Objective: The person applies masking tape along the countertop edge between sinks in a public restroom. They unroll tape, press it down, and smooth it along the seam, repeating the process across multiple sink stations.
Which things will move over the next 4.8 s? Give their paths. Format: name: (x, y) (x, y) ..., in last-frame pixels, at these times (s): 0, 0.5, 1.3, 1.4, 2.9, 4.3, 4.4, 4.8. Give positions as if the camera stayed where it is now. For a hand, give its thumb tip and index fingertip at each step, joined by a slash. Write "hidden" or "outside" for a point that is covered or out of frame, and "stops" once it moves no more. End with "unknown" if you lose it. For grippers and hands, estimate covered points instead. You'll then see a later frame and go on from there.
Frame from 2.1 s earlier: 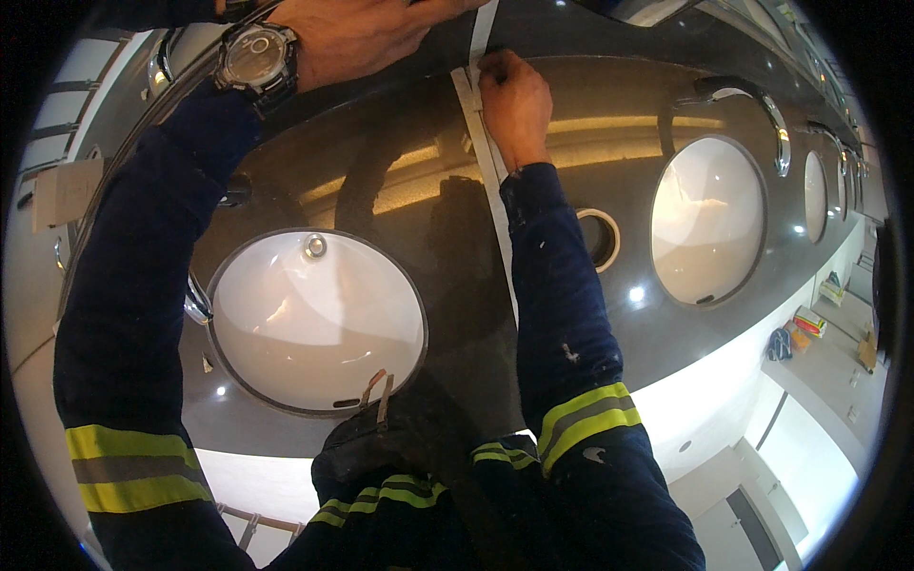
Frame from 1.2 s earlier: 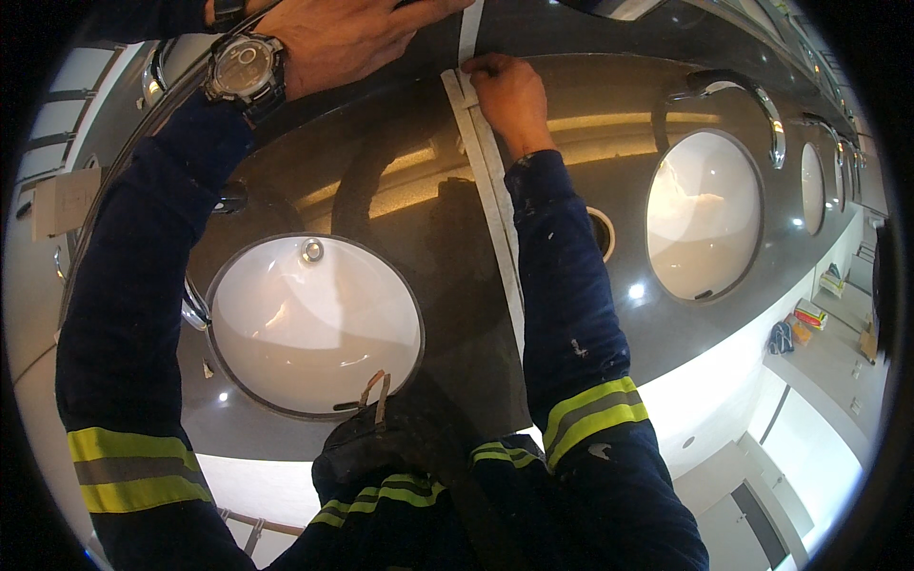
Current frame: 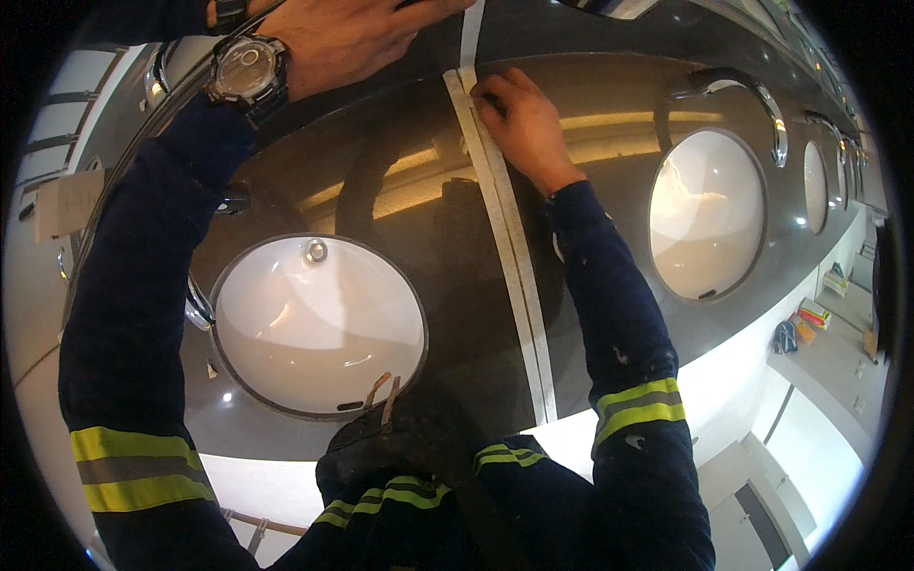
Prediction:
right hand: (480, 104)/(478, 92) (487, 99)/(486, 91) (481, 94)/(478, 78) (481, 94)/(478, 78) (472, 133)/(477, 87) (468, 53)/(453, 58) (473, 26)/(452, 30) (514, 30)/(517, 23)

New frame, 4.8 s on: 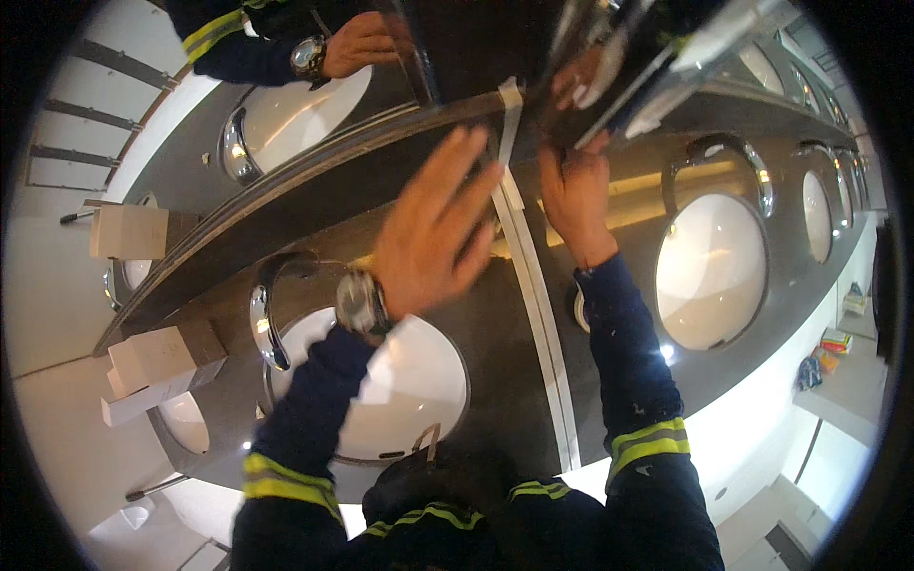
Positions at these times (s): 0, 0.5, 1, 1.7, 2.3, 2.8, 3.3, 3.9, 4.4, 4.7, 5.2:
roll of masking tape: (586, 308) (586, 308) (586, 308) (623, 472) (728, 560) outside outside outside outside outside hidden
left hand: (478, 225)/(500, 162) (449, 373)/(456, 333) (405, 395)/(405, 357) (608, 523)/(623, 486) outside unknown
right hand: (539, 141)/(542, 132) (552, 141)/(532, 107) (613, 220)/(623, 197) (618, 519)/(630, 501) outside/(722, 570) outside outside outside outside outside outside

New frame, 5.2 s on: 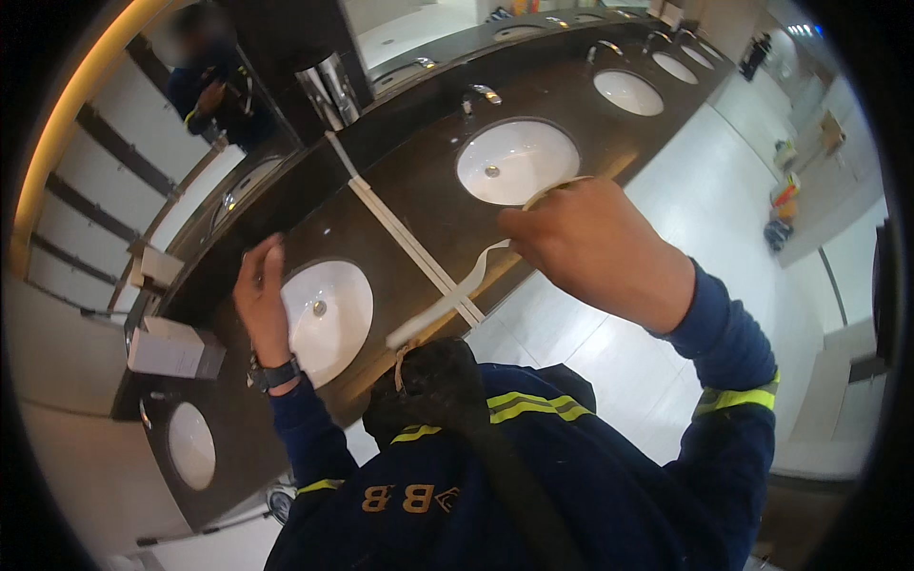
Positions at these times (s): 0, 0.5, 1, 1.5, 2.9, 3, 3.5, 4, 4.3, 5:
roll of masking tape: (558, 194) (573, 165) (577, 157) (488, 244) (478, 236) stops
strip of masking tape: (454, 298) (501, 273) (491, 254) (359, 248) (346, 181) (347, 184) (357, 203) stops
left hand: (278, 254)/(279, 241) (492, 235)/(492, 211) (464, 192)/(467, 194) (322, 225)/(353, 206) (320, 171)/(315, 150) (322, 173)/(316, 149) (324, 178)/(319, 147) stops
right hand: (540, 242)/(528, 231) (536, 223)/(520, 209) (532, 223)/(510, 213) (482, 242)/(476, 220) (331, 149)/(330, 158) (330, 148)/(331, 149) (330, 154)/(338, 144) stops

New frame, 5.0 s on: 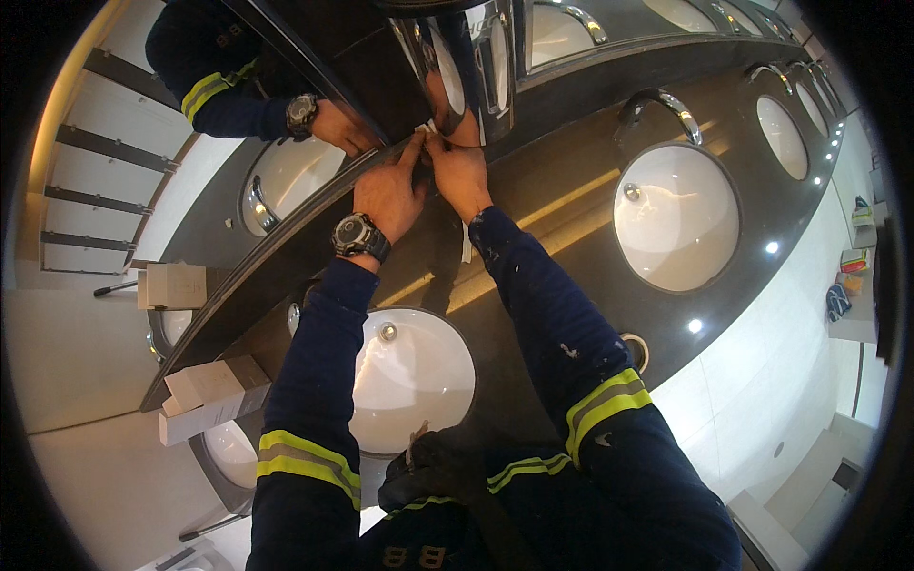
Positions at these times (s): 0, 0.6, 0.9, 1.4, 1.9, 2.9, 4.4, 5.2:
strip of masking tape: (466, 237) (426, 142) (425, 143) (427, 144) (428, 145) (436, 161) (440, 171) (438, 163)
left hand: (419, 182)/(419, 131) (411, 184)/(414, 128) (407, 183)/(412, 126) (410, 184)/(414, 124) (402, 179)/(432, 136) (398, 176)/(436, 151) (392, 176)/(432, 151) unknown
right hand: (427, 137)/(442, 115) (418, 145)/(424, 146) (429, 150)/(426, 159) (429, 150)/(428, 162) (429, 149)/(428, 161) (442, 170)/(440, 184) (451, 191)/(445, 187) (449, 180)/(447, 180)

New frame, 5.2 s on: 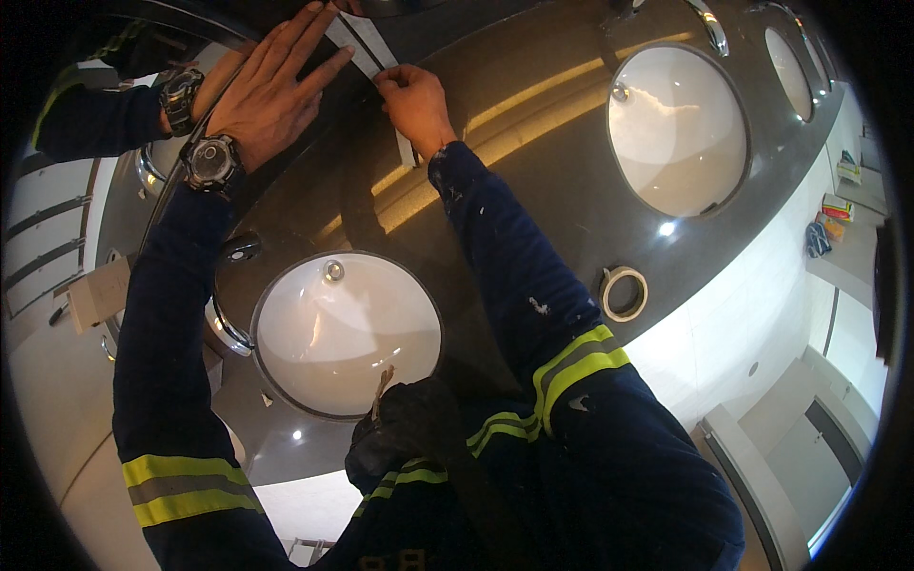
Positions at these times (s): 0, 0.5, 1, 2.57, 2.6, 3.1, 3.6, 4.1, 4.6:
strip of masking tape: (364, 61) (368, 69) (377, 69) (363, 75) (363, 75) (364, 76) (368, 76) stops
right hand: (380, 81)/(378, 80) (389, 97)/(385, 81) (405, 96)/(399, 77) (399, 104)/(406, 87) (400, 103)/(406, 86) (400, 109)/(407, 93) (409, 117)/(418, 100) (417, 121)/(428, 102) (414, 121)/(426, 102)

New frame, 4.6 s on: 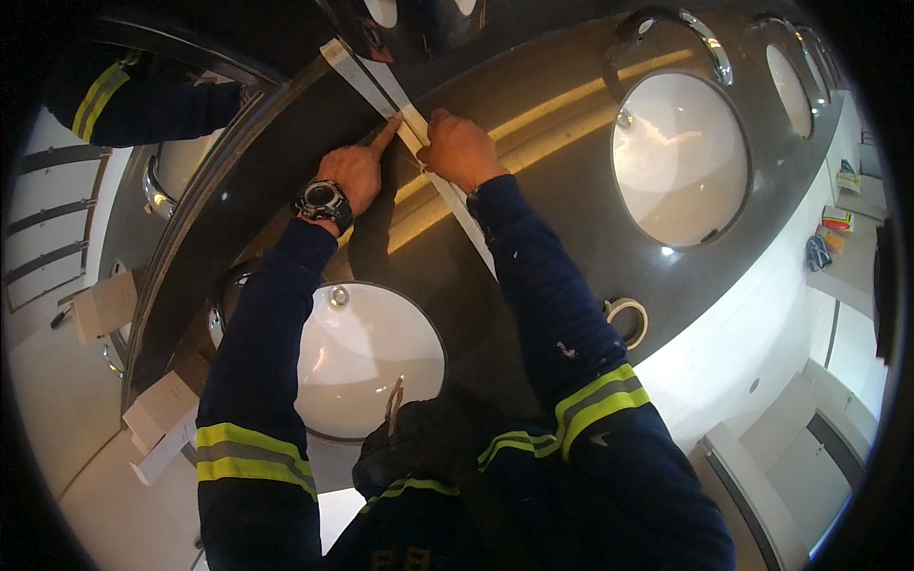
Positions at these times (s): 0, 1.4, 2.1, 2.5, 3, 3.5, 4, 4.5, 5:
left hand: (366, 159)/(396, 113) (384, 168)/(399, 122) (430, 180)/(425, 163) (421, 173)/(423, 160) stops
right hand: (423, 151)/(436, 132) (454, 221)/(450, 176) (473, 186)/(470, 170) stops

